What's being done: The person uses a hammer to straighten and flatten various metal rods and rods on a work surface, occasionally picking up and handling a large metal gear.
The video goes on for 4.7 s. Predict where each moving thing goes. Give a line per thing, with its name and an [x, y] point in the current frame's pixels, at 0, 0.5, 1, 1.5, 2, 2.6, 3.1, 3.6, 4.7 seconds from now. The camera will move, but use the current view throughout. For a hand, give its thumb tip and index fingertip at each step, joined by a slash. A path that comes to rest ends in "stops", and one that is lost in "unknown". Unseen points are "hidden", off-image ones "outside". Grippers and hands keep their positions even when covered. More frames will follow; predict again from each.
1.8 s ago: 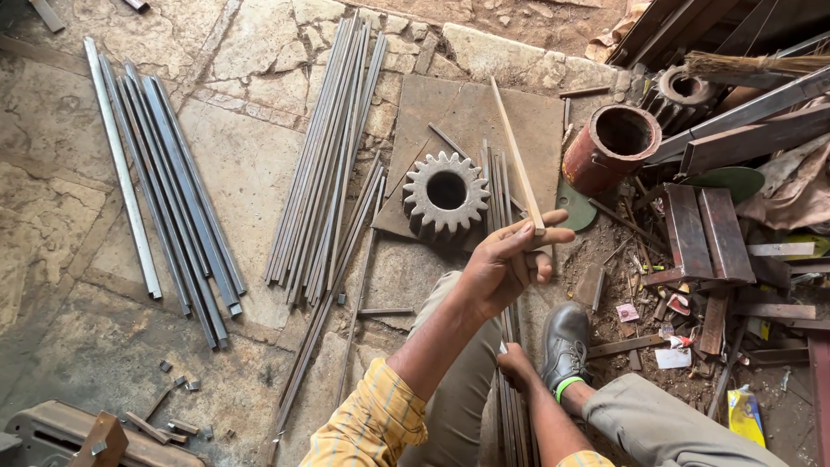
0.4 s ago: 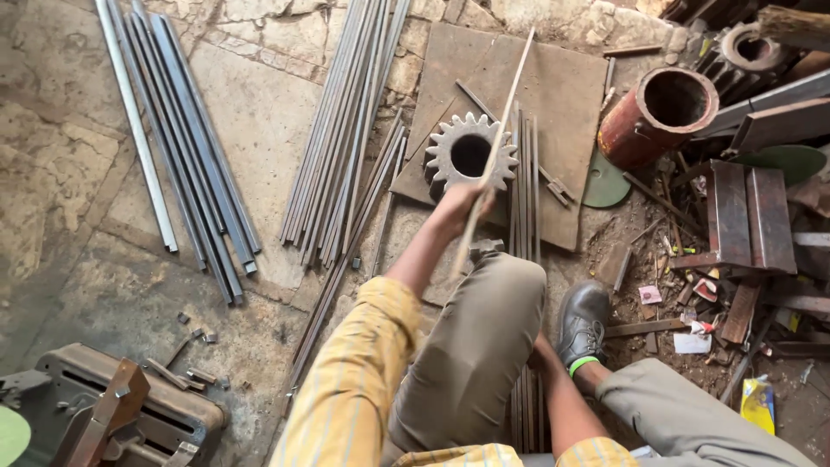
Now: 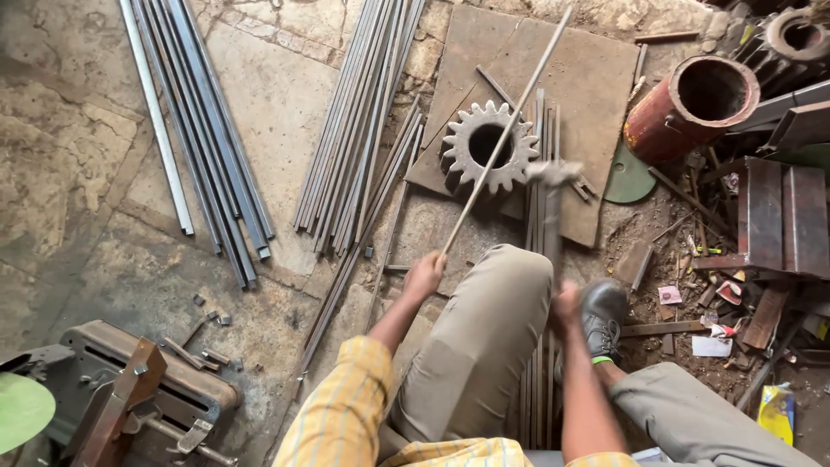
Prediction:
thin square metal rod: [508, 130] [492, 171] [502, 128] [510, 120] [509, 117] [513, 115] [509, 120] [508, 119] [509, 111]
hammer: [552, 227] [551, 173] [527, 209] [528, 203] stops
left hand: [444, 257]/[441, 264] [423, 292]/[414, 297] [441, 243]/[442, 243] [438, 245]/[442, 245] [438, 243]/[441, 244] [439, 244]/[442, 244] [440, 244]/[441, 244] [440, 246]/[442, 244] [438, 232]/[435, 227]
right hand: [547, 276]/[539, 287] [546, 211]/[553, 220] [530, 250]/[542, 259] [532, 243]/[542, 253] [532, 240]/[542, 251] [533, 241]/[541, 253] [534, 242]/[541, 253] [534, 242]/[542, 252] [535, 240]/[544, 247]

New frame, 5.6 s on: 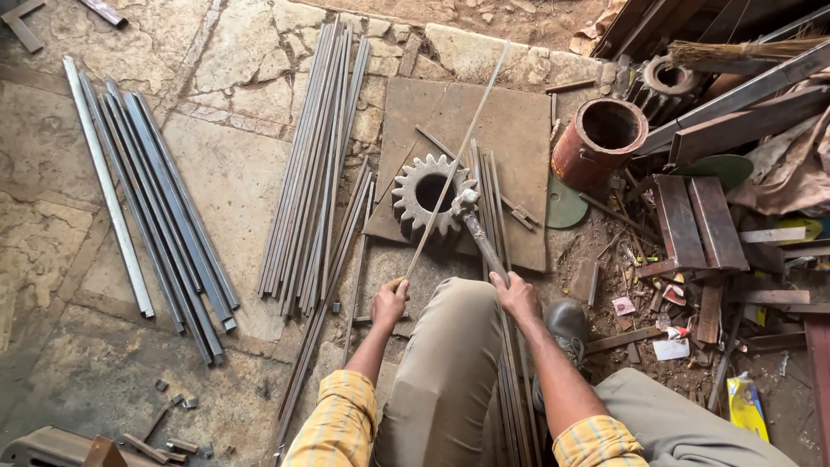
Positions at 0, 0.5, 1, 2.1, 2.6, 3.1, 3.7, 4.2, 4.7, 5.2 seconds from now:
thin square metal rod: [456, 163] [456, 162] [454, 163] [507, 147] [519, 157] [517, 152] [513, 151] stops
hammer: [481, 239] [481, 239] [480, 237] [477, 260] [482, 267] [483, 269] stops
left hand: [406, 281]/[404, 279] [405, 282]/[403, 279] [417, 268]/[420, 280] [510, 194]/[534, 192] [524, 216]/[551, 207] [524, 218]/[544, 204] [515, 216]/[537, 197] [514, 205]/[536, 191] stops
right hand: [493, 272]/[505, 279] [492, 274]/[504, 282] [491, 269]/[500, 280] [472, 275]/[486, 284] [485, 286]/[496, 289] [481, 284]/[495, 283] stops

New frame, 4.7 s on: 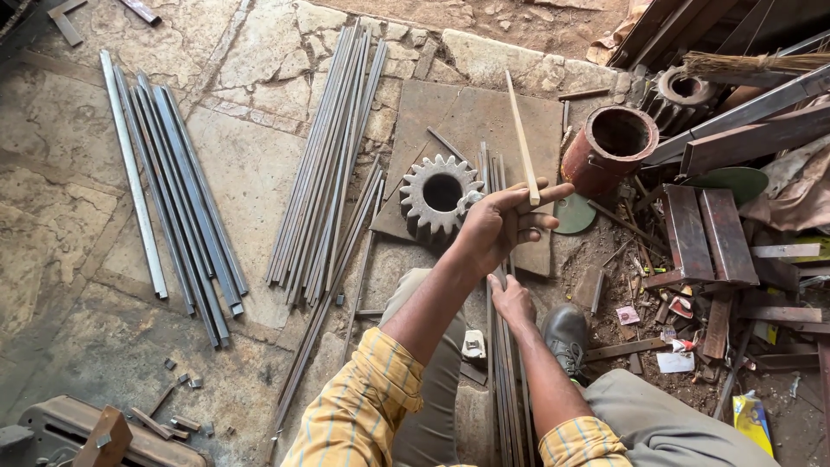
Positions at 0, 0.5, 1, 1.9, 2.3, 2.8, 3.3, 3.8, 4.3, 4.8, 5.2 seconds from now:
thin square metal rod: [520, 135] [520, 136] [518, 136] [513, 131] [511, 132] [512, 137] [514, 141] [520, 139] [515, 135] [470, 176] [467, 190]
hammer: [495, 269] [495, 268] [495, 268] [491, 269] [492, 269] [494, 270] [494, 275] [480, 248] [481, 250] [499, 262] [510, 214]
left hand: [521, 192]/[545, 179] [520, 193]/[545, 180] [517, 191]/[538, 178] [513, 181]/[545, 175] [507, 180]/[541, 174] [507, 185]/[539, 180] [511, 190]/[541, 182] [530, 179]/[554, 189] [534, 174]/[559, 177] [445, 259]/[450, 276] [430, 292]/[436, 305]
right hand: [491, 276]/[504, 278] [492, 276]/[507, 277] [489, 278]/[508, 276] [488, 279]/[502, 282] [489, 281]/[503, 284] [491, 282]/[504, 285] [491, 286]/[504, 288] [495, 293]/[504, 294] [495, 299]/[508, 298] [508, 292]/[509, 316] [516, 260]/[510, 270]

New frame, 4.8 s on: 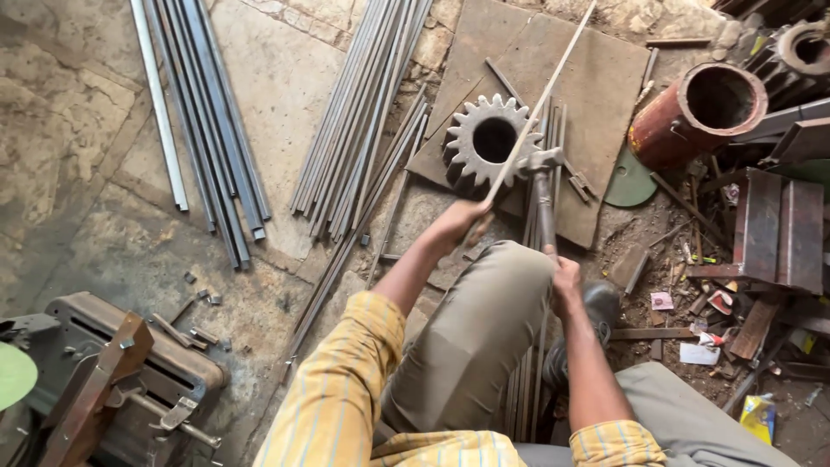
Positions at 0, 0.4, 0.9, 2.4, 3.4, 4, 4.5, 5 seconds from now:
thin square metal rod: [538, 106] [524, 122] [526, 120] [532, 127] [418, 216] [363, 101] [344, 120] [344, 120]
hammer: [545, 210] [576, 164] [540, 199] [544, 212] [531, 211] [508, 227] [499, 258] [490, 289]
left hand: [490, 201]/[492, 219] [462, 230]/[466, 244] [466, 223]/[464, 236] [471, 212]/[470, 221] [378, 295]/[379, 302] [440, 112]/[433, 85] [447, 163]/[429, 146] [347, 213]/[319, 201]
right hand: [548, 244]/[542, 267] [572, 215]/[558, 223] [547, 234]/[543, 257] [567, 235]/[554, 260] [536, 245]/[534, 260] [512, 297]/[509, 288] [484, 320]/[486, 325] [545, 288]/[547, 291]

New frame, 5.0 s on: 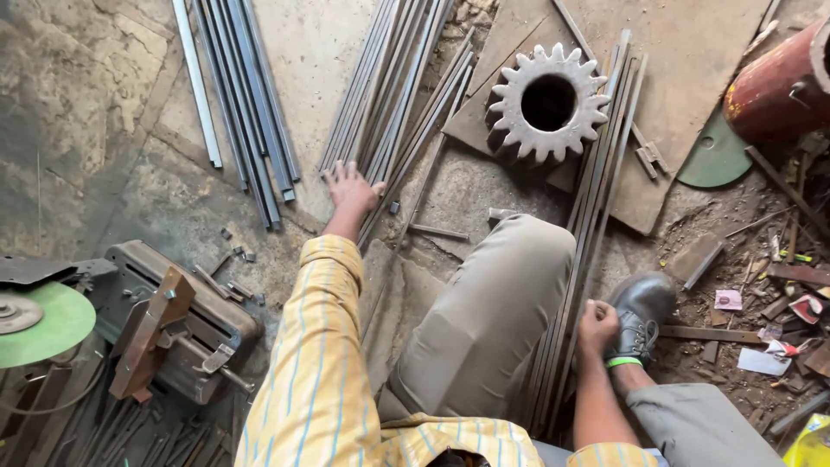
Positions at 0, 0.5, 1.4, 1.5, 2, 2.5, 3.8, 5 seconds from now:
hammer: [506, 217] [506, 217] [506, 217] [506, 217] [506, 217] [506, 217] [506, 217] [639, 146]
thin square metal rod: [612, 188] [613, 201] [673, 127] [710, 87] [675, 158] [724, 116] [601, 116] [577, 137]
left hand: [383, 182]/[356, 165] [440, 139]/[420, 118] outside outside [675, 241]/[627, 223] [713, 256]/[760, 243] [526, 214]/[525, 229] [481, 243]/[478, 256]
right hand: [592, 292]/[595, 296] [572, 312]/[584, 306] [627, 247]/[619, 238] [647, 223]/[640, 212] [649, 207]/[629, 201] [700, 158]/[655, 155] [579, 297]/[563, 306] [633, 206]/[617, 219]

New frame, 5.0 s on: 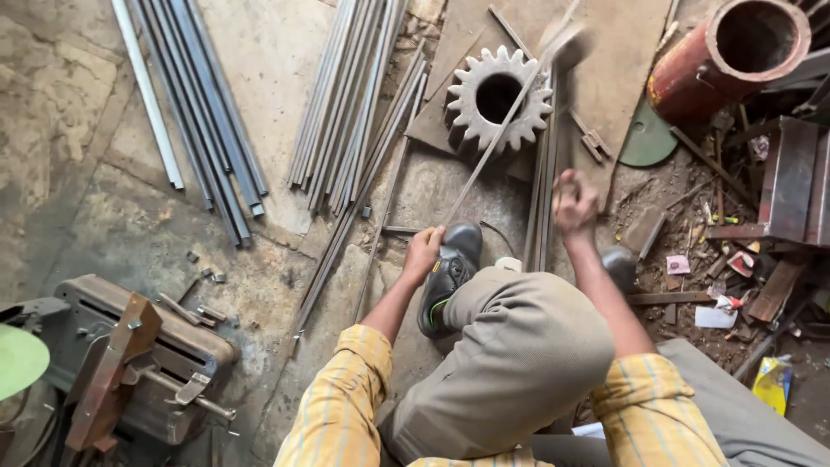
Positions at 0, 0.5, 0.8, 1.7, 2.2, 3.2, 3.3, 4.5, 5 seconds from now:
hammer: [564, 117] [537, 167] [544, 148] [574, 178] [565, 131] [680, 26] [645, 36] [539, 125] [533, 134]
thin square metal rod: [510, 117] [526, 117] [610, 93] [538, 60] [501, 130] [419, 238] [419, 236] outside [589, 29]
left hand: [441, 228]/[440, 242] [506, 192]/[520, 200] [614, 115]/[642, 134] [496, 153]/[503, 159] [433, 235]/[435, 236] [381, 301]/[376, 290] [381, 299]/[376, 288] outside [595, 67]/[612, 28]
right hand: [566, 168]/[556, 183] [551, 206]/[549, 226] [548, 214]/[547, 218] [579, 220]/[558, 242] [568, 180]/[561, 193] [636, 112]/[605, 130] [619, 114]/[591, 131] [555, 187]/[563, 195] [549, 190]/[557, 200]

